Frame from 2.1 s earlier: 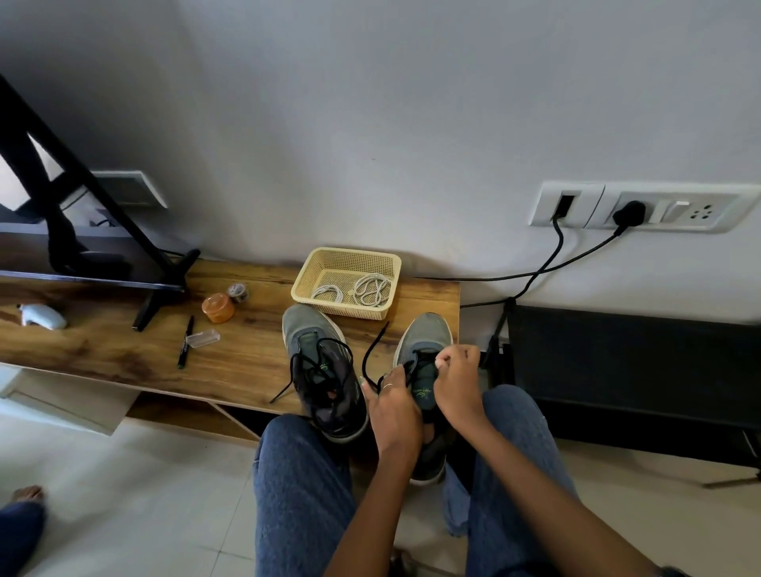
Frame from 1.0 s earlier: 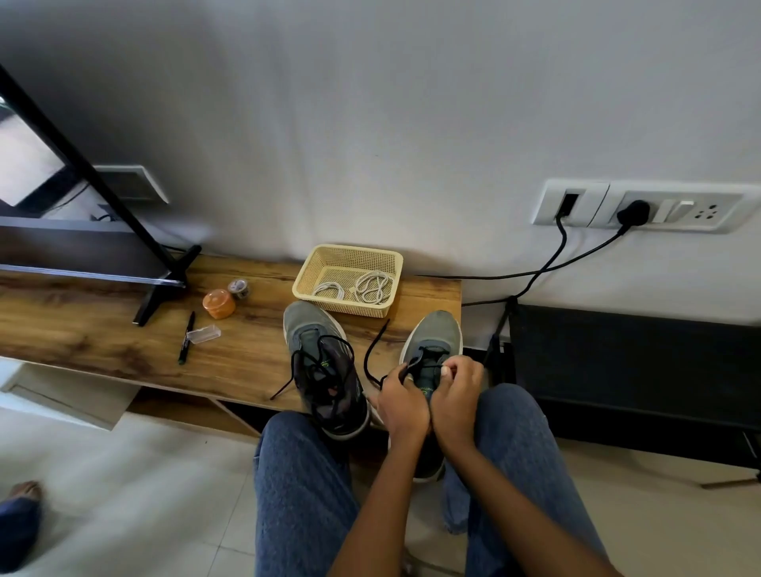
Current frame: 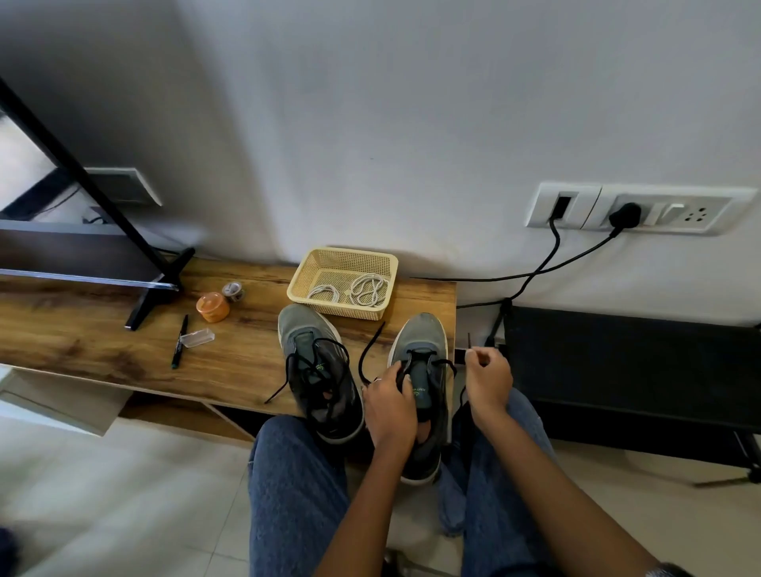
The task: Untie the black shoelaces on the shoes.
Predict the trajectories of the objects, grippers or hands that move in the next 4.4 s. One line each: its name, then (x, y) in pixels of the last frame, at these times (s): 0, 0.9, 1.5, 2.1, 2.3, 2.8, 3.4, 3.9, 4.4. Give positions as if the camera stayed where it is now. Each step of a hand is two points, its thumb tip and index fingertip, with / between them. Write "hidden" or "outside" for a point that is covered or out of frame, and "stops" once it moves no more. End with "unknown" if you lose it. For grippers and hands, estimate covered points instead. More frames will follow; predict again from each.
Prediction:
left hand: (403, 375)/(395, 358) (420, 375)/(420, 370) (382, 348)/(390, 349) (421, 373)/(423, 370) (419, 363)/(420, 367) (386, 346)/(379, 332) (421, 365)/(422, 368) (367, 348)/(364, 341) (431, 376)/(427, 373)
right hand: (472, 353)/(467, 353) (446, 386)/(441, 384) (450, 386)/(446, 381) (450, 384)/(445, 377) (449, 385)/(445, 376) (452, 386)/(449, 376) stops

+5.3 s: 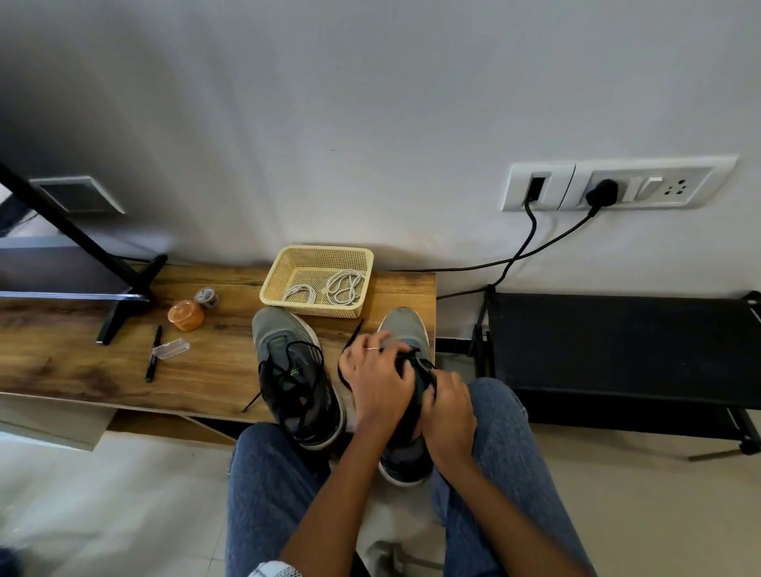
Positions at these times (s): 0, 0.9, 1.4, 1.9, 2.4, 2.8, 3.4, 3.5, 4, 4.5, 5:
black shoelace: (407, 355) (385, 352) (385, 342) (384, 338) (379, 344) stops
left hand: (405, 363)/(402, 347) (342, 356)/(342, 353) (413, 374)/(411, 369) (372, 335)/(366, 332) (390, 375)/(384, 353) (386, 373)/(379, 355) (384, 376)/(377, 357) (383, 378)/(377, 356) (383, 375)/(373, 356) (387, 372)/(374, 356) (380, 374)/(374, 355)
right hand: (435, 384)/(432, 374) (434, 386)/(432, 376) (436, 385)/(432, 378) (436, 387)/(436, 375) (401, 369)/(405, 355) (399, 355)/(399, 349) (422, 338)/(421, 322) (395, 347)/(391, 332) (433, 344)/(426, 349) (400, 340)/(399, 322) (406, 348)/(402, 353)

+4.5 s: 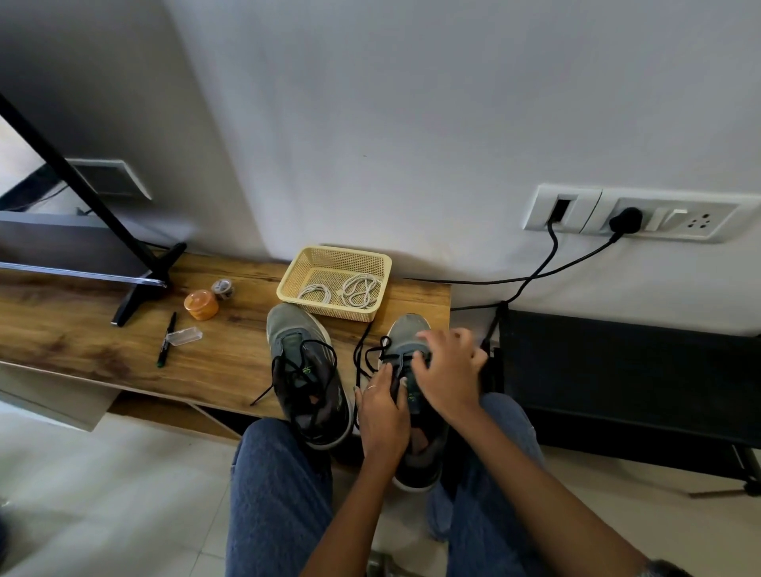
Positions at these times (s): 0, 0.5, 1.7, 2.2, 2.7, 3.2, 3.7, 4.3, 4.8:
black shoelace: (389, 352) (393, 351) (413, 357) (385, 352) (396, 353) (375, 345) (414, 352) (408, 348) (419, 353)
left hand: (399, 379)/(388, 361) (393, 380)/(387, 360) (393, 381)/(385, 358) (391, 380)/(384, 359) (388, 383)/(378, 361) (405, 370)/(399, 353) (408, 353)/(405, 348) (384, 342)/(382, 346) (413, 364)/(415, 360)
right hand: (417, 348)/(417, 330) (421, 356)/(417, 361) (472, 353)/(464, 352) (412, 359)/(411, 344) (452, 348)/(451, 347) (423, 362)/(429, 355) (430, 375)/(428, 371) (441, 370)/(435, 374) (438, 374)/(433, 374)

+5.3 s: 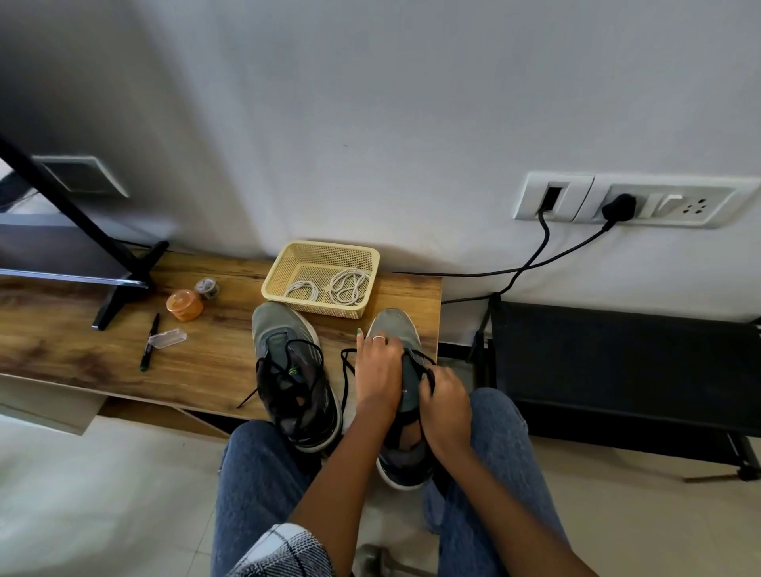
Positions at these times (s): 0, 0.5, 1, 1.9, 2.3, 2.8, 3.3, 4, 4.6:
black shoelace: (405, 350) (383, 347) (366, 344) (382, 348) (363, 342) (354, 349) (373, 342) (349, 372) (348, 373)
left hand: (392, 370)/(395, 365) (348, 345)/(351, 342) (402, 362)/(405, 352) (343, 345)/(344, 346) (410, 356)/(410, 341) (388, 343)/(392, 346) (379, 333)/(373, 327) (387, 346)/(385, 344) (405, 343)/(397, 336)
right hand: (428, 374)/(423, 371) (433, 374)/(428, 382) stops

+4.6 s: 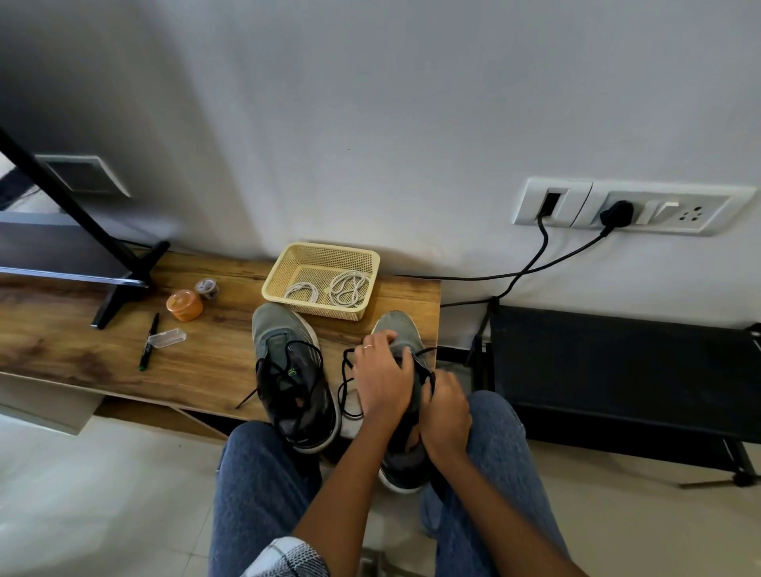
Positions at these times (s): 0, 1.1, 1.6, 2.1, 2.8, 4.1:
black shoelace: (347, 375) (350, 367) (372, 348) (358, 353) (384, 353) (413, 298)
left hand: (404, 346)/(396, 338) (394, 354)/(390, 354) (351, 340)/(347, 339) (393, 374)/(376, 353) (377, 388)/(369, 354) (374, 388)/(369, 353)
right hand: (432, 378)/(430, 382) (430, 377)/(428, 379) (437, 380)/(436, 384) (409, 371)/(408, 362) (419, 343)/(419, 349) (452, 254)/(454, 252)

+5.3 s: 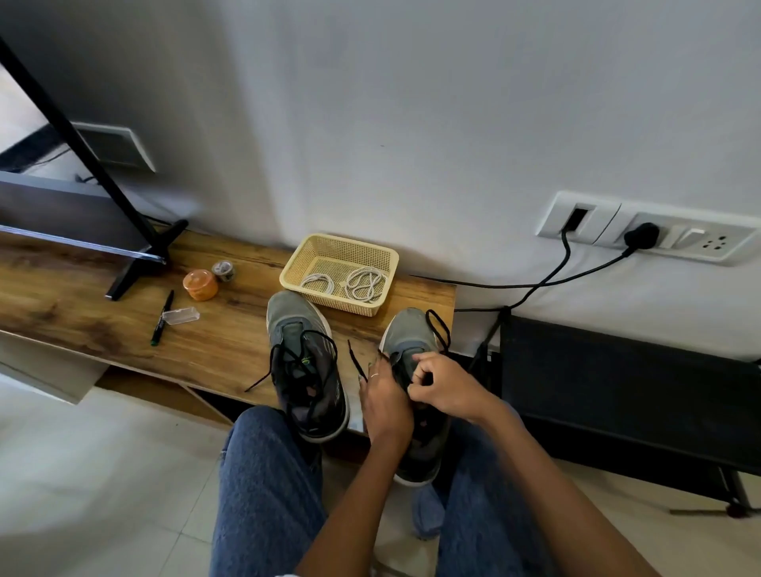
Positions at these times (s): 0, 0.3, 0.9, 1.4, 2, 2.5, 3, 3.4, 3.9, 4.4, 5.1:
grey and black sneaker: (417, 395) (417, 394) (415, 394) (416, 393) (408, 392) (404, 392) (407, 392) (406, 392) (406, 390) (406, 405) (406, 405)
black shoelace: (434, 333) (411, 350) (420, 324) (429, 328) (425, 326) (428, 326) (429, 334) (411, 374) (414, 377) (412, 364) (393, 348)
left hand: (388, 385)/(383, 356) (390, 383)/(389, 353) (388, 377)/(385, 348) (391, 380)/(381, 346) (378, 379)/(378, 347) (385, 370)/(383, 347) (376, 380)/(372, 345) (374, 380)/(371, 346) (383, 374)/(379, 346) (404, 351)/(421, 362) (404, 331)/(427, 309)
right hand: (414, 391)/(421, 397) (414, 370)/(415, 374) (403, 356)/(407, 349) (413, 396)/(415, 397) (401, 357)/(402, 350) (406, 349)/(403, 354) (405, 373)/(405, 381) (416, 397)/(423, 395) (414, 383)/(416, 387) (401, 346)/(403, 354) (408, 331)/(404, 347)

